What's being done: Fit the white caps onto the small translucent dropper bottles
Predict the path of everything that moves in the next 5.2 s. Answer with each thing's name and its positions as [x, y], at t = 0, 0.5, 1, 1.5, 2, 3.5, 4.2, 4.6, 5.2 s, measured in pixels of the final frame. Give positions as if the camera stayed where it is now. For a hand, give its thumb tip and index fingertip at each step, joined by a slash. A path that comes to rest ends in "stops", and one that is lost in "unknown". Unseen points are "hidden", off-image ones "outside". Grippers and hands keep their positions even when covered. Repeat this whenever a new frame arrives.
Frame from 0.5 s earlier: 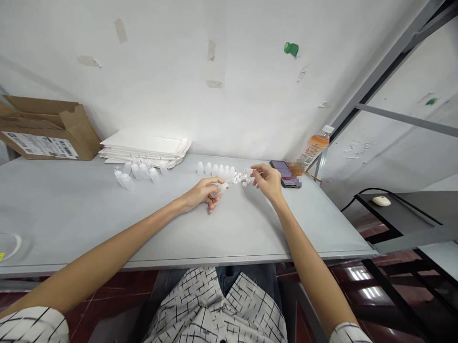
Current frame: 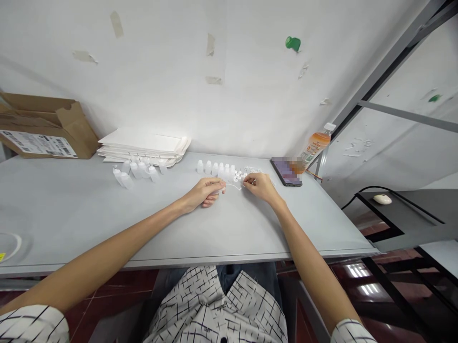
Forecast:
small white cap: hidden [244, 184] [236, 177] [224, 184] [222, 188] [220, 187] stops
left hand: [227, 183]/[221, 192] [229, 184]/[225, 193] [226, 178]/[219, 184] [220, 174]/[213, 185] [220, 177]/[217, 189] stops
right hand: [247, 183]/[243, 186] [246, 185]/[246, 188] [238, 179]/[238, 180] [225, 185]/[223, 183] [222, 192]/[219, 189] [218, 188]/[228, 202] [219, 187]/[226, 199] [219, 187]/[232, 202] [220, 188]/[226, 199]

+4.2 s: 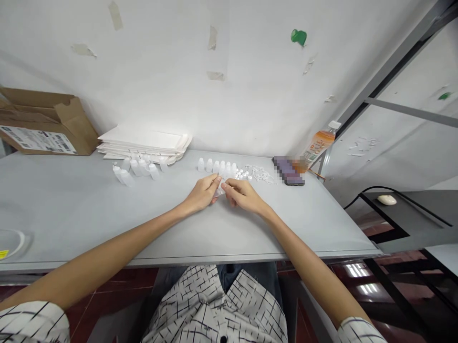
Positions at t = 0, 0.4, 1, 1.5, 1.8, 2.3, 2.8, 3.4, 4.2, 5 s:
left hand: [223, 177]/[216, 188] [224, 180]/[216, 190] [223, 179]/[219, 188] [224, 182]/[222, 190] [223, 183]/[220, 190] [224, 182]/[220, 190] [223, 179]/[219, 189] [224, 177]/[217, 188] [227, 187]/[227, 186] [224, 182]/[224, 181]
right hand: [221, 186]/[227, 197] [220, 186]/[233, 201] [221, 187]/[227, 198] [222, 186]/[230, 200] [221, 188]/[230, 199] [220, 188]/[231, 199] [219, 185]/[229, 199] [219, 186]/[229, 198] [233, 171]/[234, 178] [237, 175]/[233, 175]

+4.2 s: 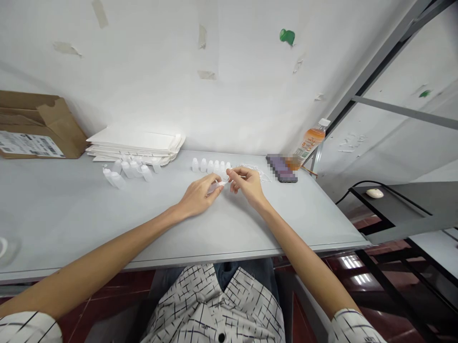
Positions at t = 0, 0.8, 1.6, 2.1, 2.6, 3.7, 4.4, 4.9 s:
small translucent dropper bottle: [215, 187] [211, 182] [210, 182] [211, 182] [211, 184] [212, 181] [213, 183] [179, 182]
small white cap: [223, 184] [218, 179] [216, 180] [217, 180] [217, 181] [218, 180] [215, 175] [185, 179]
left hand: [222, 186]/[221, 185] [218, 181]/[218, 180] [217, 180]/[218, 181] [217, 180]/[218, 182] [217, 183]/[217, 185] [218, 180]/[219, 183] [220, 179]/[217, 176] [184, 182]/[187, 179]
right hand: [227, 170]/[229, 177] [230, 174]/[226, 174] [225, 177]/[223, 178] [224, 177]/[222, 178] [221, 180]/[220, 182] [223, 177]/[220, 179] [247, 169]/[241, 169] [246, 171]/[240, 172]

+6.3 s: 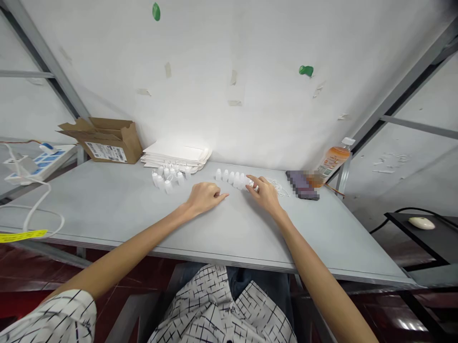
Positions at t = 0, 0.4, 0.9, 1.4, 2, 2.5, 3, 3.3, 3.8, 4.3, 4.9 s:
small translucent dropper bottle: [248, 181] [252, 183] [240, 194] [235, 197] [236, 197] [236, 198] [236, 198] [236, 197] stops
thin white plastic cap tether: hidden hidden hidden [271, 186] [275, 181] [275, 179] [273, 179] [262, 180] [247, 189] [244, 192] [243, 194]
left hand: [227, 194]/[215, 202] [235, 193]/[223, 201] [241, 202]/[241, 195] [236, 200]/[239, 193] [236, 201]/[239, 195] [237, 201]/[239, 194] [237, 201]/[240, 195] [237, 201]/[241, 195] [239, 199]/[242, 190] stops
right hand: [249, 186]/[247, 177] [250, 186]/[251, 185] [239, 192]/[244, 193] [274, 185]/[276, 188] [275, 178]/[277, 180] [276, 176]/[277, 177] [276, 176]/[276, 178] [266, 180]/[267, 184] [245, 194]/[250, 194] [244, 193]/[240, 191] [243, 195]/[240, 193]

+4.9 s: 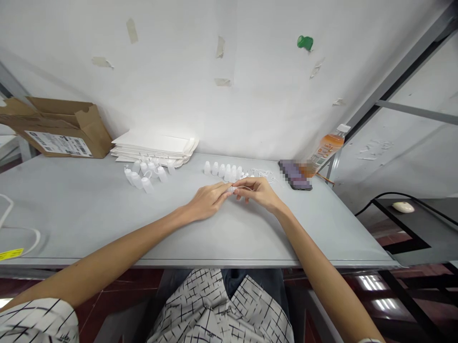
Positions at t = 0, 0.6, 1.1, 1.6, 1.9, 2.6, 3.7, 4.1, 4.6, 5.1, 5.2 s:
left hand: [229, 192]/[235, 186] [228, 193]/[232, 191] [229, 191]/[231, 172] [230, 189]/[232, 186] [228, 188]/[232, 183] [229, 183]/[232, 179] [227, 188]/[235, 185] [226, 186]/[235, 185] [228, 183]/[231, 184] [228, 188]/[233, 184] [227, 189]/[232, 185]

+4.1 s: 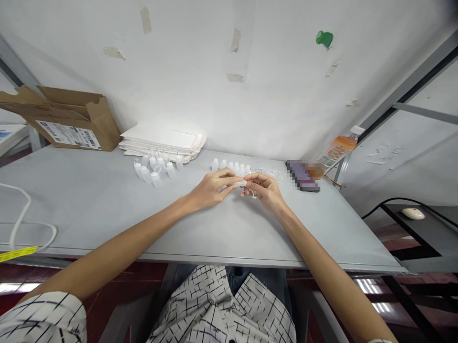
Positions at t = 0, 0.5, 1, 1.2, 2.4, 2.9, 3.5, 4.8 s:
thin white plastic cap tether: [252, 193] [242, 197] [246, 195] [246, 195] [246, 182] [246, 189] [246, 190] [243, 193]

